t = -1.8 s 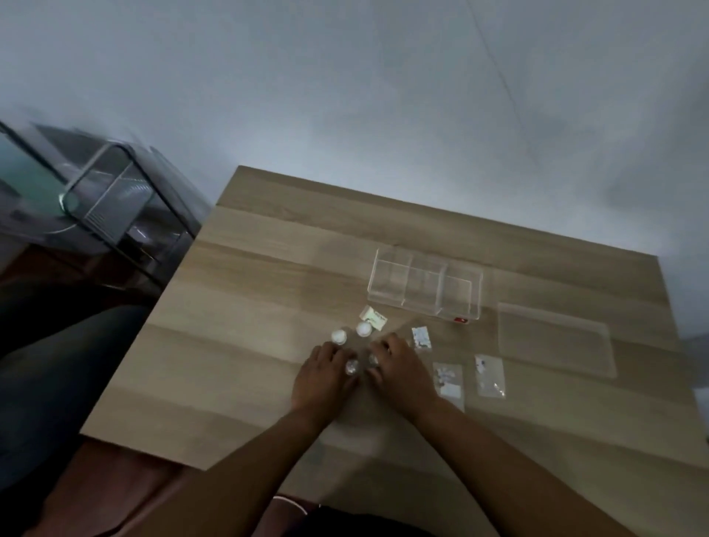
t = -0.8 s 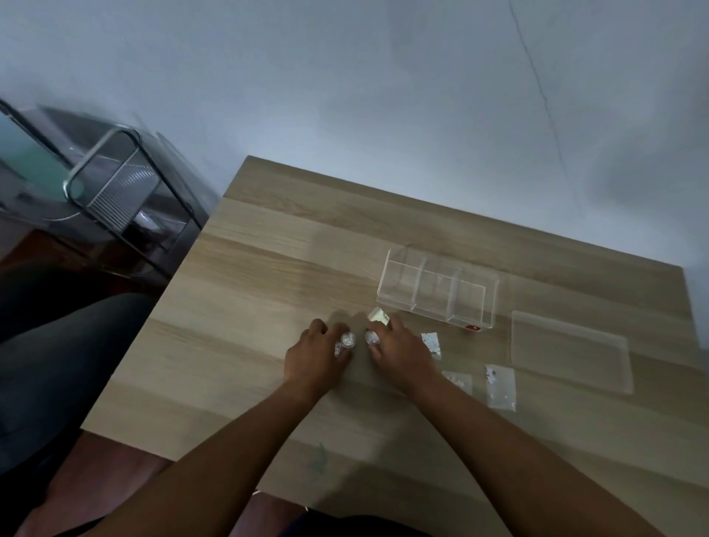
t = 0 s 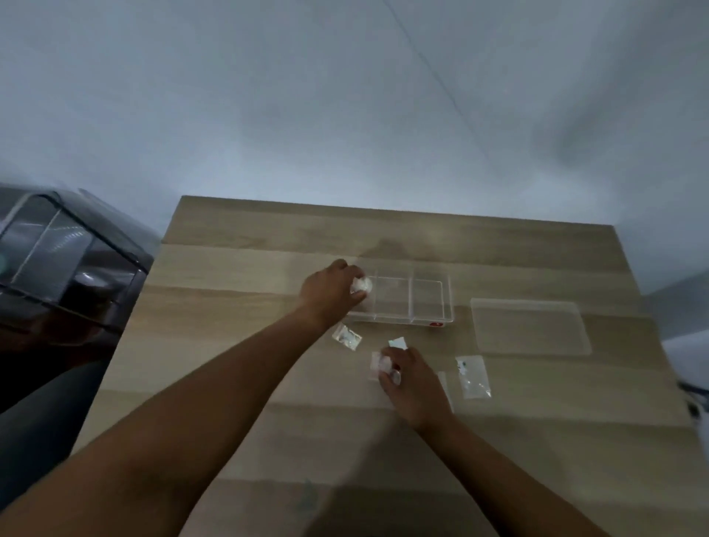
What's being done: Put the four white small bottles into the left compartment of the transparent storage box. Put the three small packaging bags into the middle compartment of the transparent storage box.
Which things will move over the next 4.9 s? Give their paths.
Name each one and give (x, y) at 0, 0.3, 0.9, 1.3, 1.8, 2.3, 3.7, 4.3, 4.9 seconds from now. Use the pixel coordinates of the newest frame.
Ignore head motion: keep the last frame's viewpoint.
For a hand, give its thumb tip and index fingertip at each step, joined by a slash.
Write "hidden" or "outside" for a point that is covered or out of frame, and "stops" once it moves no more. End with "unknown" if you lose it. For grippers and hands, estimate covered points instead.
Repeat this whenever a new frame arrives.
small white bottle: (395, 376) (409, 376) (415, 330) (399, 322) (381, 313) (364, 304) stops
small white bottle: (385, 363) (399, 361) (402, 317) (357, 284) (349, 302) (349, 308) stops
small yellow-green packet: (347, 338) (347, 338) (347, 338) (347, 338) (347, 338) (347, 338) (341, 370) (340, 370) (387, 298)
small orange packet: (377, 367) (377, 367) (377, 367) (377, 367) (377, 367) (377, 367) (377, 367) (376, 367) (407, 349)
small blue-white packet: (398, 344) (398, 344) (398, 344) (398, 344) (398, 344) (398, 344) (389, 352) (381, 362) (420, 335)
left hand: (366, 291)/(361, 274) (369, 285)/(369, 273) (351, 271)/(354, 258) (338, 297)/(339, 288) (337, 299)/(337, 292) (327, 288)/(329, 307) (335, 364)/(336, 359) (334, 362)/(337, 359) (382, 289)/(386, 286)
right hand: (377, 374)/(378, 354) (393, 371)/(397, 346) (400, 326)/(402, 305) (355, 290)/(352, 275) (346, 303)/(344, 290) (374, 286)/(369, 286) (384, 359)/(391, 356) (376, 372)/(382, 367) (417, 342)/(418, 355)

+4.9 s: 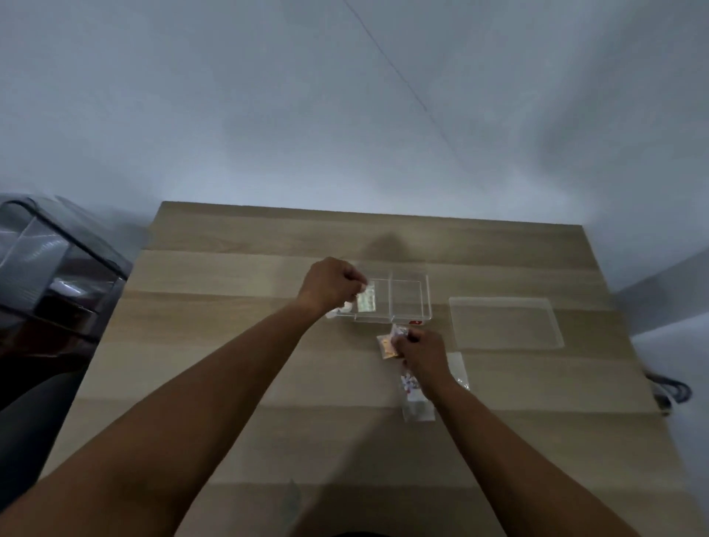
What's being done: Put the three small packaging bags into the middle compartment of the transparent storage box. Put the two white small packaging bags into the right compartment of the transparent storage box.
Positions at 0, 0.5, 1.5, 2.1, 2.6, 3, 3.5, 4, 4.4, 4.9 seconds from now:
small orange packet: (387, 347) (398, 341) (372, 305) stops
small blue-white packet: (399, 333) (410, 333) (372, 292) stops
clear bag with white label: (417, 397) (417, 397) (417, 397) (417, 397) (417, 397) (417, 399) (411, 376) (410, 286) (415, 300) (408, 303)
whitish clear bag with dark dot: (458, 370) (458, 370) (458, 370) (458, 370) (453, 371) (450, 370) (456, 366) (461, 340) (461, 321) (444, 288)
left hand: (361, 288)/(364, 286) (374, 278)/(372, 280) (317, 287)/(319, 267) (338, 278)/(340, 276) (415, 380)/(407, 360) (414, 401)/(398, 372) (405, 378)/(400, 364) (395, 278)/(407, 266) (408, 284)/(417, 276) (404, 272)/(402, 264)
right hand: (396, 340)/(397, 352) (406, 341)/(408, 342) (375, 293)/(376, 288) (411, 296)/(406, 291) (451, 369)/(457, 371) (446, 379)/(466, 375) (455, 378)/(458, 371) (464, 355)/(457, 342) (464, 334)/(466, 332) (456, 296)/(456, 298)

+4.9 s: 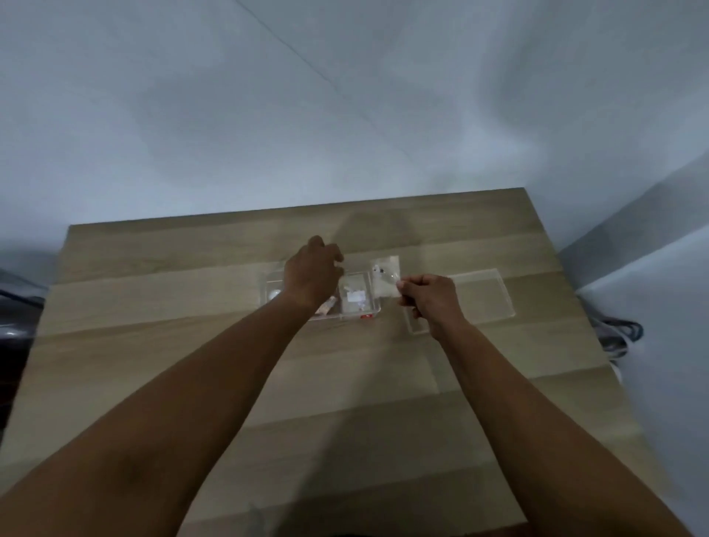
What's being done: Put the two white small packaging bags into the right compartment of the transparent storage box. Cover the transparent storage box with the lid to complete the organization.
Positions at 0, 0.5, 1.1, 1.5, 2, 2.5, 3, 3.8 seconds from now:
whitish clear bag with dark dot: (385, 277) (351, 282) (353, 292) stops
transparent box lid: (463, 300) (463, 300) (463, 300) (463, 300) (454, 300) (461, 299) (339, 282) (318, 291)
left hand: (342, 267)/(340, 258) (258, 299)/(255, 271) (262, 295)/(252, 267) (395, 311)/(402, 305) (435, 343)/(412, 310) (430, 327)/(421, 297) (291, 298)/(275, 270) (269, 321)/(253, 296)
right hand: (399, 284)/(400, 285) (364, 286)/(363, 277) (376, 284)/(375, 285) (473, 293)/(474, 284) (480, 321)/(501, 302) (500, 315)/(516, 302) (391, 304)/(398, 280) (369, 311)/(378, 289)

